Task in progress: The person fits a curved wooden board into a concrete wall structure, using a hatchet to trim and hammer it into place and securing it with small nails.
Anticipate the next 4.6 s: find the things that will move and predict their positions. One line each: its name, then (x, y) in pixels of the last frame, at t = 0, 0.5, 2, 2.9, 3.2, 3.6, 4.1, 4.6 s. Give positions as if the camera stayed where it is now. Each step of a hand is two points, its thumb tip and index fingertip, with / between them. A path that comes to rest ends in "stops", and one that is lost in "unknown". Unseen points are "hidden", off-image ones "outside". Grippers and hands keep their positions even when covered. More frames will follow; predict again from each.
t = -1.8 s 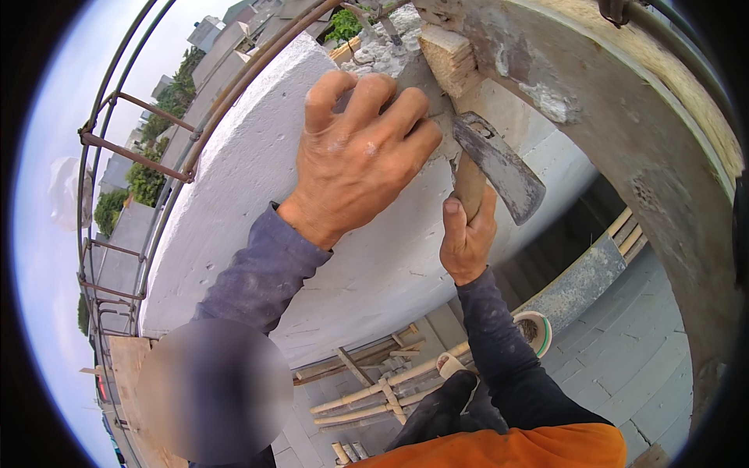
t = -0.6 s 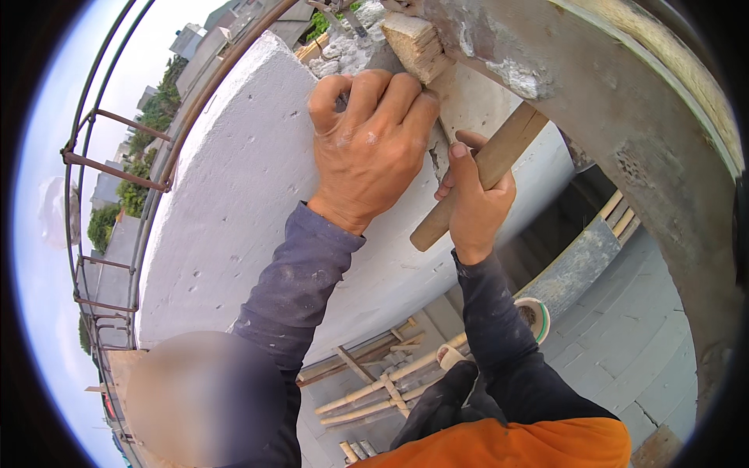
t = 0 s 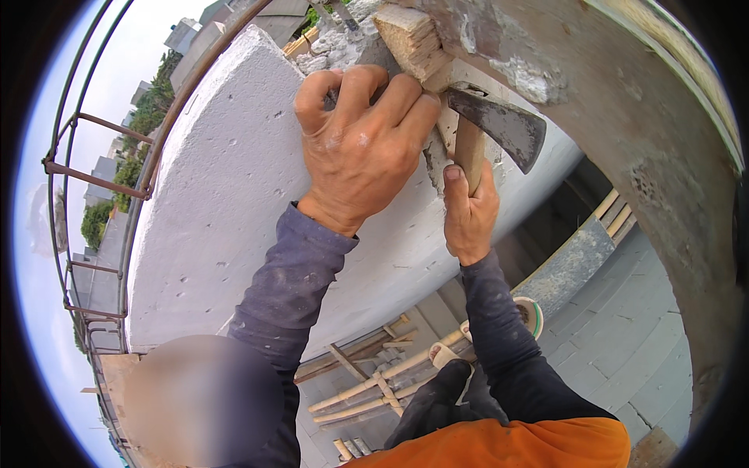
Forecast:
hatchet with wooden handle: (474, 135) (506, 153) (498, 111) (487, 133) (486, 133) (503, 148) (502, 149) (498, 155)
left hand: (418, 105)/(422, 99) (417, 102)/(424, 97) (411, 116)/(431, 98) (399, 128)/(426, 103) (407, 127)/(427, 104) (411, 127)/(424, 106) (402, 132)/(418, 106) (402, 136)/(414, 113)
right hand: (450, 166)/(456, 160) (464, 169)/(462, 158) (449, 98)/(450, 102) (464, 157)/(465, 153) (460, 160)/(471, 158) (461, 170)/(476, 165) (461, 170)/(473, 170) (462, 176)/(474, 170)

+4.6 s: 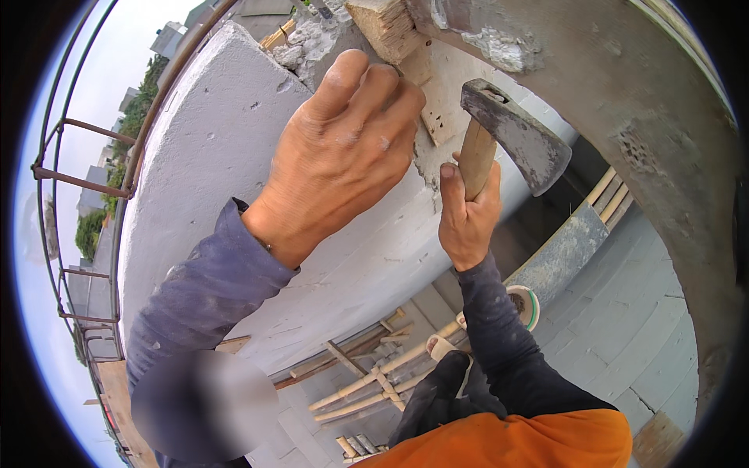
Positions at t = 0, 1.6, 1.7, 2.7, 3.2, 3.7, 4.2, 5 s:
hatchet with wooden handle: (483, 140) (460, 125) (460, 124) (494, 118) (486, 99) (491, 97) (508, 131) (500, 121)
small metal nail: hidden (422, 83) (421, 83) (424, 81) (424, 86) (434, 82) (438, 135) (433, 145)
left hand: (383, 124)/(394, 101) (375, 134)/(390, 98) (375, 134)/(386, 99) (370, 139)/(392, 93) (360, 139)/(410, 87) (373, 141)/(411, 91) (436, 146)/(436, 131) (424, 146)/(427, 155)
right hand: (447, 163)/(460, 157) (435, 147)/(446, 152) (434, 147)/(446, 151) (438, 135)/(448, 122) (433, 92)/(436, 83) (449, 87)/(449, 88) (449, 136)/(439, 141) (447, 134)/(441, 132)

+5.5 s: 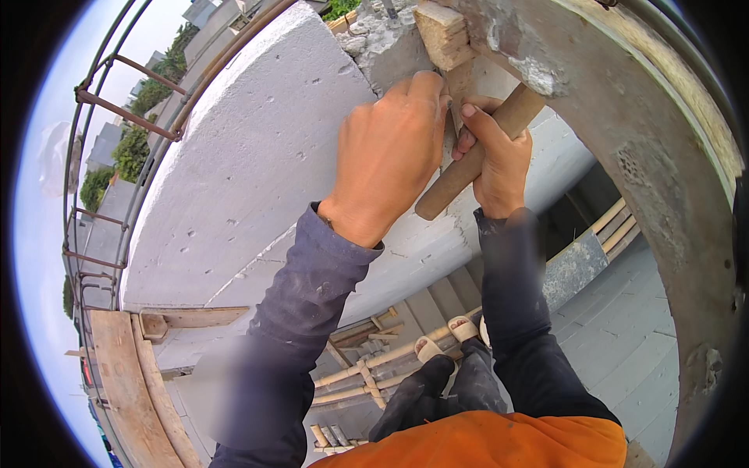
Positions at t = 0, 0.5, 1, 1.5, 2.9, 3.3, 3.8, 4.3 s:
hatchet with wooden handle: (517, 111) (495, 136) (498, 135) (502, 132) (359, 254) (240, 295) (265, 327) (256, 347)
small metal nail: (449, 101) (456, 83) (455, 84) (455, 85) (301, 289) (229, 338) (147, 341) hidden
left hand: (440, 104)/(432, 99) (439, 88)/(430, 85) (440, 89)/(429, 87) (442, 87)/(427, 85) (284, 306)/(282, 298) (225, 352)/(215, 342) (150, 347)/(145, 336) (121, 315)/(119, 305)
right hand: (468, 106)/(465, 107) (469, 157)/(476, 150) (466, 151)/(481, 142) (474, 145)/(480, 148) (315, 280)/(320, 269) (232, 330)/(241, 324) (261, 357)/(267, 340) (265, 372)/(255, 345)

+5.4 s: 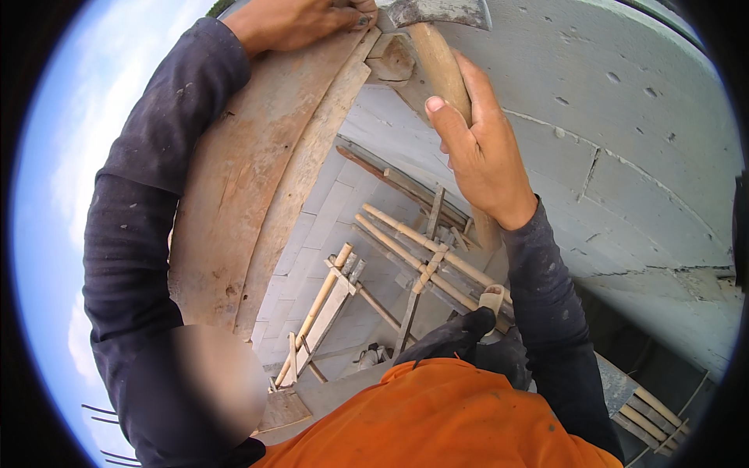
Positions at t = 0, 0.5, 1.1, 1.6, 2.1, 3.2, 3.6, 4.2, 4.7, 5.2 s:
hatchet with wooden handle: (442, 70) (423, 64) (421, 59) (444, 49) (442, 57) (409, 108) (433, 50) (466, 8) outside outside
small metal nail: hidden (362, 23) (367, 14) (371, 16) (375, 15) (344, 34) stops
left hand: (360, 16)/(358, 14) (356, 16)/(357, 11) (353, 16)/(357, 15) (354, 18)/(355, 14) (355, 16)/(360, 4) (283, 151)/(264, 58) stops
right hand: (437, 103)/(447, 63) (420, 91)/(434, 51) (419, 89)/(433, 51) (429, 79)/(446, 43) (438, 97)/(454, 56) (403, 142)/(419, 101) (426, 80)/(440, 66) (440, 46)/(451, 32) (449, 31)/(460, 17) (455, 35)/(465, 15)

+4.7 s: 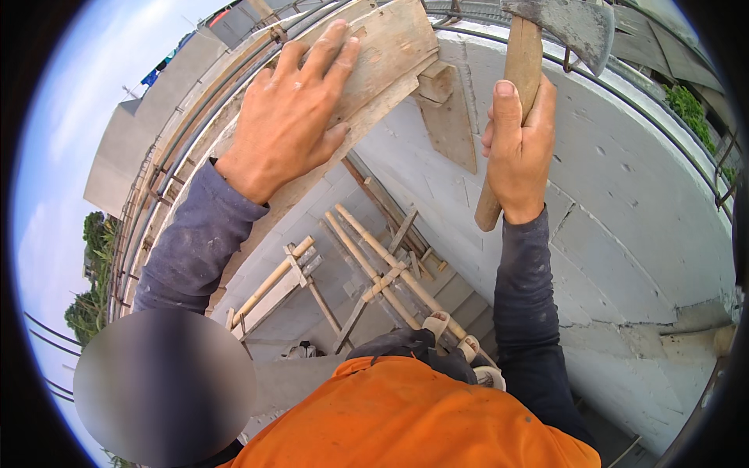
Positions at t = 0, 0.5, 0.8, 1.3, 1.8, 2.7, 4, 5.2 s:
hatchet with wooden handle: (524, 56) (527, 58) (481, 83) (437, 120) (463, 99) (531, 69) (462, 108) (533, 65)
left hand: (331, 114)/(353, 40) (328, 115)/(354, 41) (330, 115)/(354, 39) (329, 118)/(354, 41) (335, 114)/(358, 36) (345, 101)/(362, 26) stops
right hand: (503, 84)/(510, 74) (505, 88)/(512, 73) (474, 103)/(486, 97) (429, 142)/(444, 126) (450, 118)/(465, 104) (502, 89)/(502, 80) (449, 131)/(462, 114) (513, 90)/(521, 73)

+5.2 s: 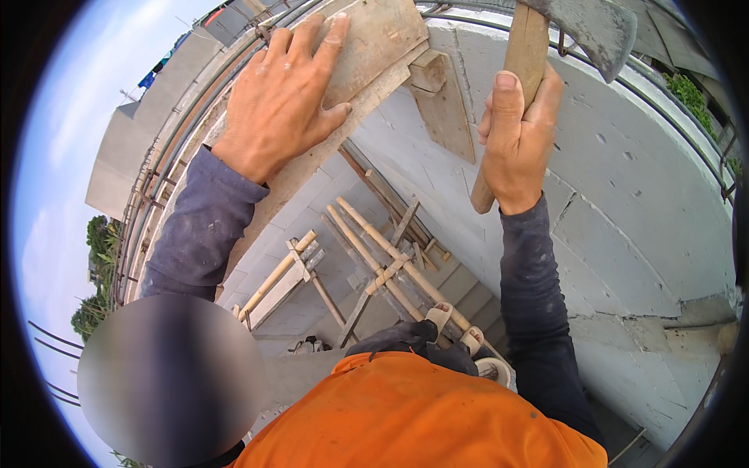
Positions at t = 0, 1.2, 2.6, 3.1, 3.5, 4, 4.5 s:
hatchet with wooden handle: (528, 49) (493, 112) (331, 186) (104, 303) (117, 312) (128, 278) (596, 299)
left hand: (332, 95)/(346, 15) (294, 188)/(276, 103) (208, 279)/(136, 275) (133, 360)/(120, 353) (133, 366)/(121, 358) (142, 384)/(121, 374) unknown
right hand: (507, 76)/(516, 58) (480, 129)/(486, 131) (335, 221)/(339, 177) (106, 318)/(95, 281) (120, 319)/(111, 289) (153, 324)/(169, 278) (532, 294)/(538, 288)

